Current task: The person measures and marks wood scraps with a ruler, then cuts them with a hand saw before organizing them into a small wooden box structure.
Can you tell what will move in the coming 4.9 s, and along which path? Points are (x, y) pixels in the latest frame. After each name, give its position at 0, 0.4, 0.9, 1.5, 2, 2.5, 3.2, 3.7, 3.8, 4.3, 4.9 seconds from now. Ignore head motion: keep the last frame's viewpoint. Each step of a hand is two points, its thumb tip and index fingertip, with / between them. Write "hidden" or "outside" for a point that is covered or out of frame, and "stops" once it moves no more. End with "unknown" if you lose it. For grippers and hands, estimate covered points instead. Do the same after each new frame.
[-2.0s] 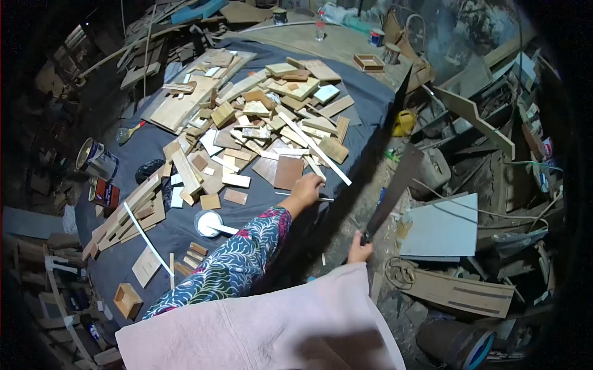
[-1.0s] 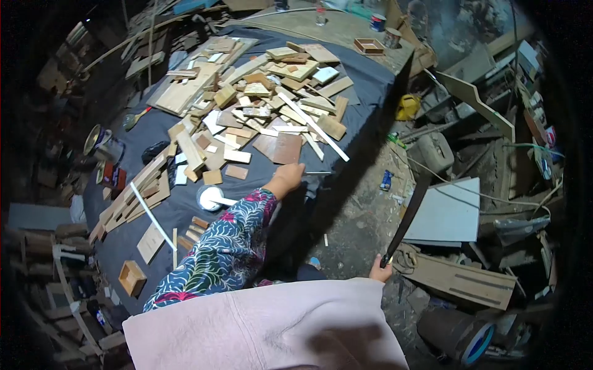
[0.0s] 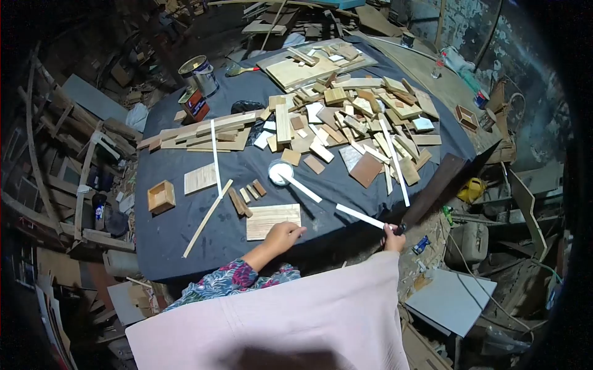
hand saw with black and orange handle: (424, 199) (389, 188) (409, 199) (387, 207) (358, 168) (355, 141) (358, 151) stops
short flat white strip: (361, 216) (338, 192) (338, 192) (333, 198) (334, 207) (322, 199) stops
pale rectangular wooden board: (272, 221) (272, 221) (272, 221) (272, 221) (272, 221) (272, 221) (272, 221) (276, 221) (276, 221) (315, 235) (287, 218)
left hand: (303, 234)/(300, 231) (297, 251)/(295, 247) (336, 224)/(339, 212) (329, 207)/(332, 196) (325, 205)/(326, 203) (317, 210)/(323, 202) (327, 220)/(332, 215) (269, 235)/(274, 202) (270, 238)/(276, 203) (304, 239)/(308, 218) (283, 235)/(288, 202)
right hand: (384, 224)/(387, 226) (368, 207)/(367, 214) (395, 244)/(401, 246) (374, 240)/(380, 245) (364, 190)/(373, 188) (358, 161)/(367, 155) (330, 228)/(336, 221) (296, 224)/(304, 220) (296, 222)/(304, 218) (348, 216)/(346, 218) (362, 198)/(371, 194)

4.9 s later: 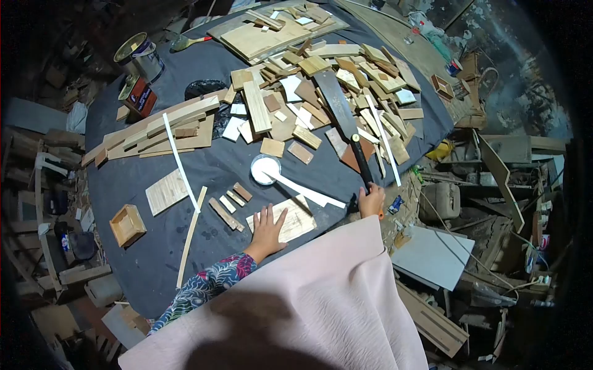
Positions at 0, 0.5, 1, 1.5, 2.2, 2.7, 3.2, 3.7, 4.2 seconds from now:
hand saw with black and orange handle: (354, 136) (350, 138) (358, 137) (362, 121) stops
reddish-brown square tile: (353, 156) (353, 156) (353, 156) (353, 156) (356, 156) (338, 175) stops
left hand: (286, 245)/(286, 208) (287, 250)/(282, 213) (269, 234)/(265, 230) (275, 239)/(273, 239) (279, 237)/(275, 238) (291, 229)/(289, 225) (251, 196)/(235, 175) (237, 189)/(220, 165) (233, 207)/(221, 186)
right hand: (362, 189)/(370, 184) (362, 184)/(368, 178) (377, 178)/(383, 172) (386, 154)/(391, 148) (363, 154)/(372, 142) (348, 172)/(352, 163) (353, 205)/(354, 201) stops

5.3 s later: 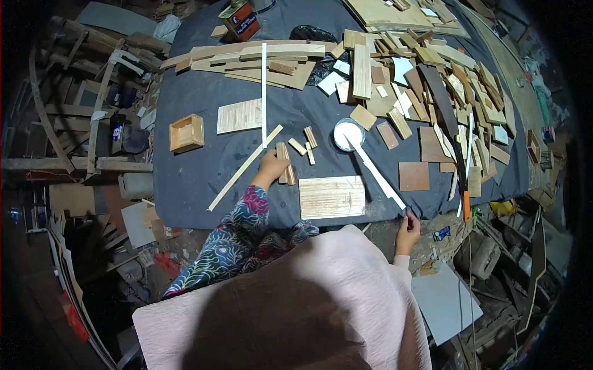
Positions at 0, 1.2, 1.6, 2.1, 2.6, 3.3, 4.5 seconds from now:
dark-faced wooden batten: (282, 163) (313, 191) (302, 191) (300, 189) (296, 189) (294, 186) (299, 220)
short brown wooden batten: (290, 170) (359, 193) (359, 194) (358, 193) (367, 191) (349, 194) (377, 215)
left hand: (287, 162)/(279, 156) (318, 195)/(309, 173) (307, 194)/(300, 177) (306, 194)/(301, 184) (304, 196)/(294, 179) (299, 195)/(290, 182) (303, 220)/(303, 214)
right hand: (407, 217)/(408, 214) (355, 208)/(364, 209) (356, 208)/(364, 207) (358, 205)/(362, 204) (358, 203)/(364, 201) (348, 208)/(351, 208) (369, 219)/(373, 211)

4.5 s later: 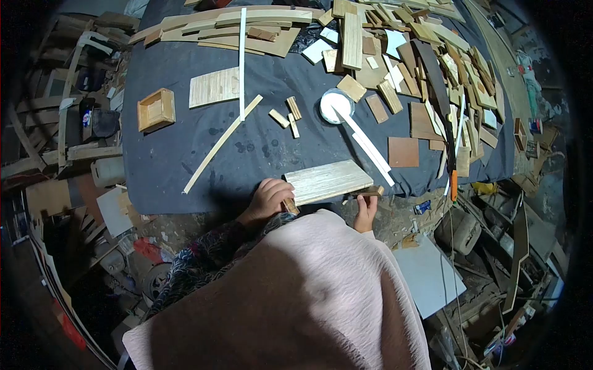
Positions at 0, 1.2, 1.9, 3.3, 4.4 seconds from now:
pale rectangular wooden board: (328, 181) (319, 171) stops
dark-faced wooden batten: (288, 203) (279, 167) (280, 170) (281, 176) (295, 173)
short brown wooden batten: (366, 191) (297, 173) (346, 163) (366, 157) (366, 157)
left hand: (289, 200)/(290, 194) (285, 175)/(278, 165) (288, 178)/(279, 169) (288, 179)/(283, 177) (301, 173)/(296, 174)
right hand: (359, 197)/(362, 188) (307, 189)/(309, 178) (351, 178)/(357, 174) (463, 103)/(461, 104) (471, 106)/(473, 105)

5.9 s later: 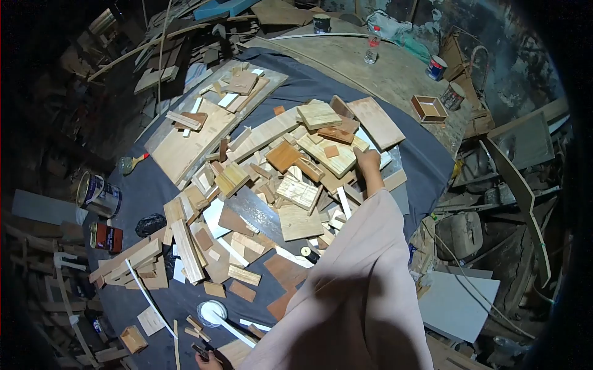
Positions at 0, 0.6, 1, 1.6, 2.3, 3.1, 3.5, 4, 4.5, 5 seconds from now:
dark-faced wooden batten: (202, 352) (205, 356) (204, 357) (205, 356) (207, 355) outside (195, 361) (202, 364) (202, 366) (201, 368)
brown plywood panel with pale edge strips: (347, 125) (346, 130) (344, 123) (344, 151) (334, 245) outside (216, 360) (224, 361) stops
left hand: (213, 351)/(202, 349) (213, 355)/(203, 354) (213, 358)/(204, 356) (211, 358)/(204, 357) (212, 360)/(210, 355) outside (198, 366)/(196, 364) (205, 369)/(202, 365) outside outside/(216, 366)
right hand: (355, 149)/(365, 155) (351, 134)/(361, 137) (354, 131)/(358, 129) (361, 169)/(361, 165) (372, 261)/(372, 253) outside (235, 363)/(240, 362) (248, 362)/(249, 359) outside/(237, 369) (248, 360)/(250, 356)

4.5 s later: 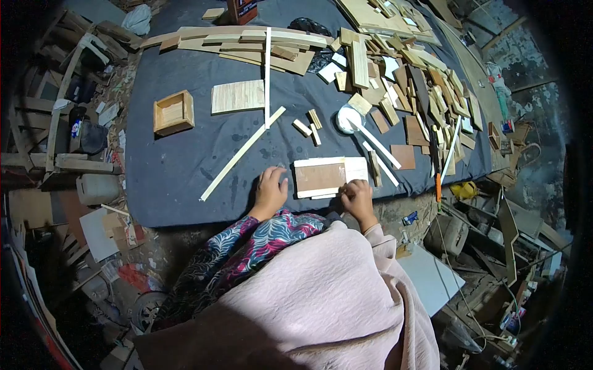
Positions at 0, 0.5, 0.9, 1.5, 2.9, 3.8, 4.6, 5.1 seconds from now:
short flat white strip: (382, 164) (382, 164) (382, 164) (381, 162) (339, 191) stops
brown plywood panel with pale edge strips: (320, 177) (325, 176) (332, 178) stops
left hand: (286, 181)/(283, 171) (301, 187)/(300, 181) (307, 188)/(305, 182) (312, 190)/(308, 188) (312, 192)/(309, 193) (311, 192)/(309, 192) (314, 191)/(309, 188) (318, 189)/(314, 186)
right hand: (345, 194)/(345, 186) (350, 185)/(351, 183) (356, 188)/(358, 185) (393, 178)/(395, 175) (363, 188)/(365, 186) stops

